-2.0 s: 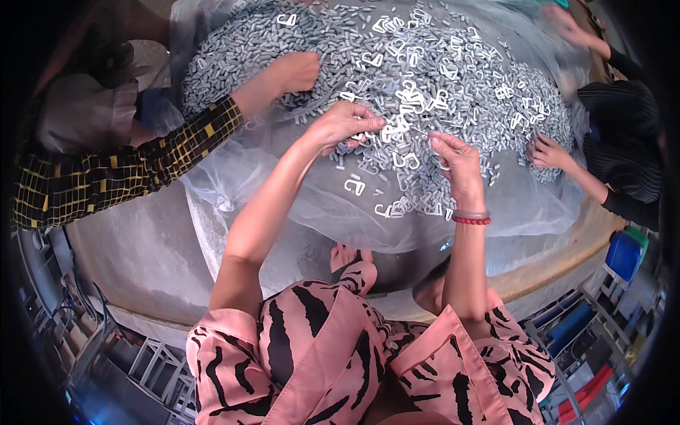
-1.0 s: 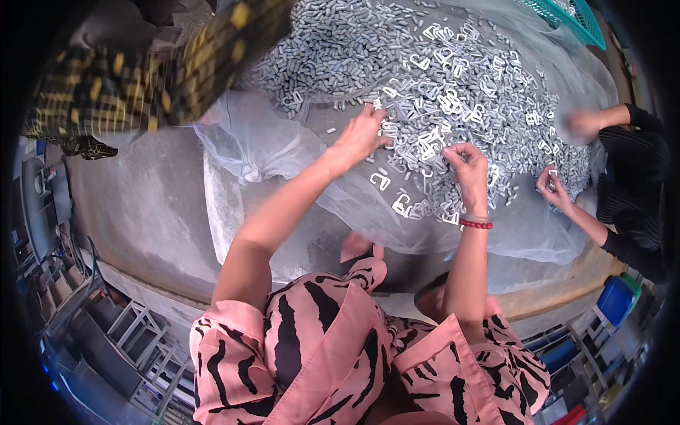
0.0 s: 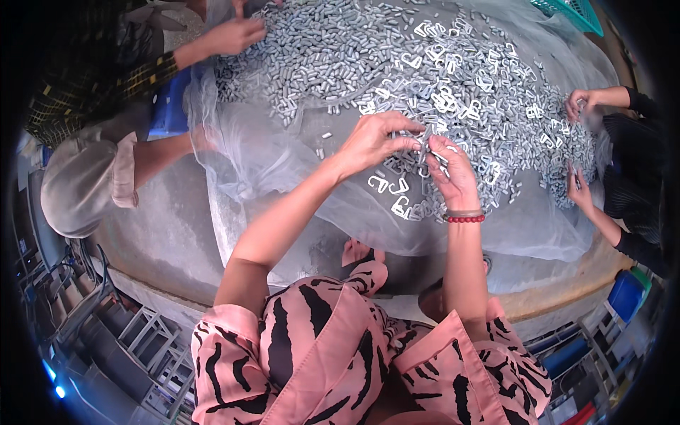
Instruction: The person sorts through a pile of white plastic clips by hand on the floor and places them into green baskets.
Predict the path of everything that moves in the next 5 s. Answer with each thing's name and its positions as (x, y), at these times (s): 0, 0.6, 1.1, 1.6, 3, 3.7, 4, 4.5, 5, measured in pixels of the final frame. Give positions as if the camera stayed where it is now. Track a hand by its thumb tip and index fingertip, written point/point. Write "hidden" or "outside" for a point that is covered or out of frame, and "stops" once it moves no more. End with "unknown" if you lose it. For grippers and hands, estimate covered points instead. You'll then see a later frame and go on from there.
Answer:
bunch of white plastic clips: (423, 151) (418, 146) (422, 151) (430, 137) (383, 105) (402, 126) (413, 133) (431, 119) (425, 121)
left hand: (419, 147)/(419, 131) (411, 130)/(411, 127) (417, 134)/(413, 130) (420, 132)/(416, 122) (376, 95)/(382, 101) (395, 110)/(400, 116) (403, 119)/(406, 125) (426, 118)/(423, 111) (411, 122)/(412, 112)
right hand: (433, 136)/(427, 139) (422, 130)/(416, 135) (422, 136)/(417, 140) (433, 133)/(437, 135) (396, 108)/(396, 101) (417, 120)/(419, 115) (426, 129)/(426, 124) (439, 123)/(439, 120) (428, 125)/(427, 124)

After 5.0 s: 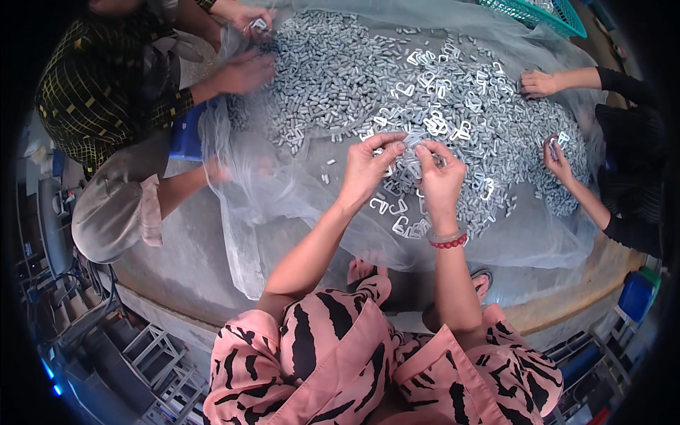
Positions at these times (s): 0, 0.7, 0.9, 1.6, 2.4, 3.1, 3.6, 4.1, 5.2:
bunch of white plastic clips: (414, 145) (415, 162) (414, 164) (385, 163) (435, 72) hidden hidden hidden hidden
bunch of white plastic clips: hidden hidden hidden hidden hidden hidden (354, 157) (355, 155) (341, 163)
left hand: (401, 146)/(403, 137) (401, 150)/(405, 149) (400, 147)/(403, 142) (393, 150)/(395, 152) (410, 44)/(443, 50) (411, 188)/(418, 161) (362, 140)/(369, 133) (374, 151)/(354, 148) (349, 149)/(361, 146)
right hand: (417, 148)/(417, 147) (419, 148)/(416, 151) (415, 148)/(409, 152) (429, 144)/(421, 149) (488, 158)/(500, 140) (422, 201)/(440, 166) (414, 148)/(410, 130) (419, 149)/(407, 153) (409, 171)/(415, 163)

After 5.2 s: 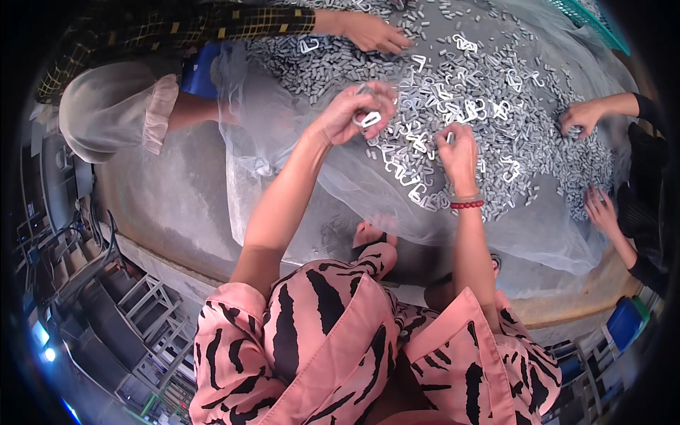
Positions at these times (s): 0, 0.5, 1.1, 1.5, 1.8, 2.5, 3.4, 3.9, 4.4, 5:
bunch of white plastic clips: (450, 140) (446, 145) (435, 153) (466, 156) (434, 152) (492, 107) (486, 103) (423, 127) (437, 126) (515, 127)
left hand: (379, 101)/(393, 100) (394, 127)/(381, 123) (378, 84)/(380, 90) (395, 133)/(381, 119) (399, 106)/(389, 105) (303, 253)/(303, 254) (279, 279)/(280, 281) (347, 113)/(344, 82) (382, 131)/(377, 130) (409, 88)/(403, 85)
right hand: (438, 137)/(444, 130) (440, 141)/(444, 135) (420, 152)/(429, 134) (464, 135)/(455, 126) (416, 146)/(425, 123) (494, 99)/(488, 78) (460, 91)/(456, 89) (414, 138)/(413, 112) (451, 109)/(427, 104) (520, 116)/(506, 126)

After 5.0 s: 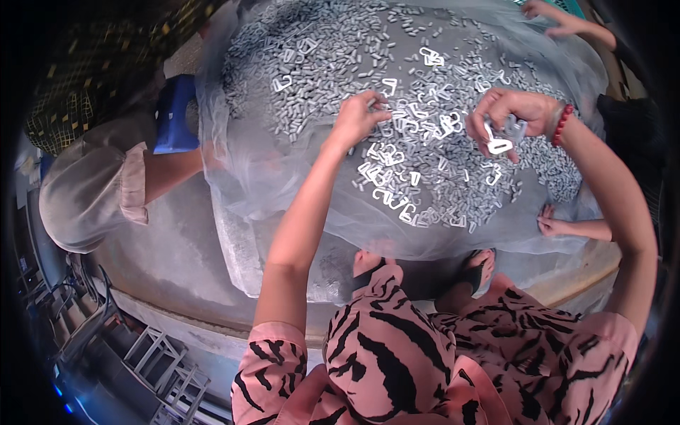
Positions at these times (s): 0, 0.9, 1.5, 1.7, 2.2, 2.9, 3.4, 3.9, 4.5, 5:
bunch of white plastic clips: (496, 138) (493, 150) (493, 162) (500, 164) (492, 162) (494, 166) (399, 149) (390, 129) (373, 151) (381, 148)
left hand: (386, 112)/(380, 109) (404, 155)/(395, 138) (434, 140)/(423, 163) (456, 162)/(448, 166) (463, 160)/(463, 164) (452, 162)/(446, 166) (390, 130)/(392, 136) (415, 131)/(402, 125) (374, 126)/(380, 126) (399, 147)/(385, 147)
right hand: (499, 127)/(488, 139) (482, 146)/(479, 143) (490, 159)/(490, 155) (492, 151)/(492, 150) (486, 146)/(480, 142) (489, 148)/(476, 140) (478, 162)/(463, 154) (448, 172)/(447, 138) (441, 176)/(436, 151) (479, 138)/(458, 152)

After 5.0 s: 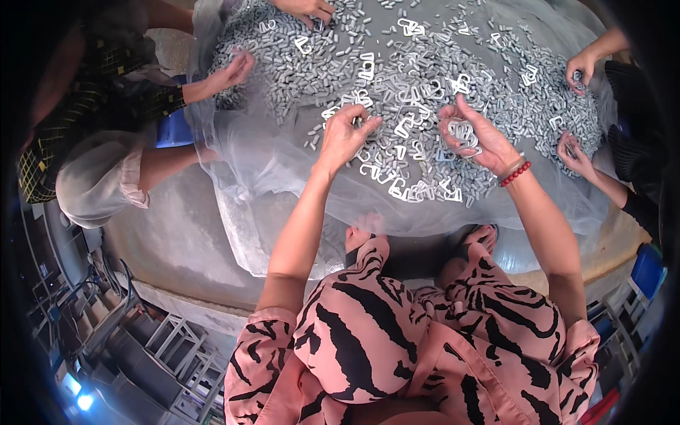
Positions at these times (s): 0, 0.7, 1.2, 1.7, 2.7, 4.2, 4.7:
bunch of white plastic clips: (359, 123) (402, 33) hidden hidden hidden hidden hidden
bunch of white plastic clips: hidden hidden hidden (385, 128) (377, 134) (398, 139) (402, 117)
small bunch of white plastic clips: hidden hidden hidden (446, 133) (466, 129) (476, 133) (450, 132)
left hand: (377, 120)/(364, 122) (372, 11)/(398, 0) (346, 145)/(339, 95) (400, 126)/(399, 120) (391, 147)/(387, 135) (396, 115)/(400, 115) (419, 121)/(413, 116)
right hand: (456, 102)/(438, 120) (501, 83)/(482, 49) (426, 150)/(406, 92) (437, 137)/(441, 129) (457, 117)/(450, 118) (481, 107)/(473, 114) (440, 141)/(442, 129)

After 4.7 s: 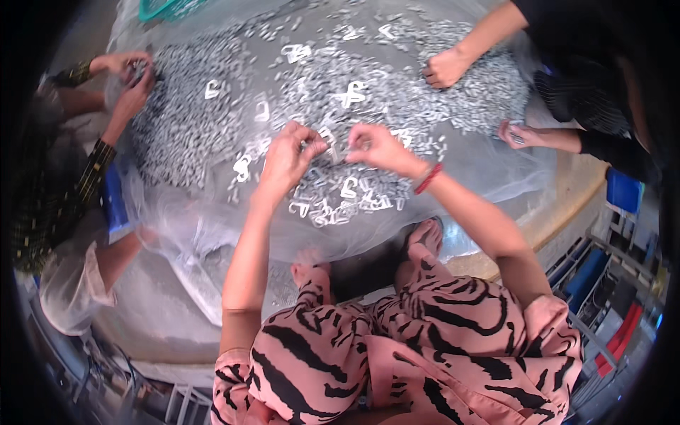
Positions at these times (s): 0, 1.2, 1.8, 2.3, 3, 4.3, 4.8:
bunch of white plastic clips: (306, 147) (285, 178) (313, 171) (304, 150) (306, 219) (271, 15) hidden
small bunch of white plastic clips: (359, 145) (380, 133) (378, 147) (388, 168) (366, 196) hidden hidden
left hand: (323, 145)/(317, 142) (268, 146)/(280, 170) (332, 163)/(334, 152) (326, 142)/(319, 153) (312, 222)/(306, 219) (208, 15)/outside (295, 219)/(272, 165)
right hand: (350, 158)/(350, 144) (362, 135)/(370, 138) (375, 137)/(381, 142) (381, 182)/(378, 170) (361, 206)/(357, 196) (385, 77)/(386, 35) (369, 192)/(328, 147)

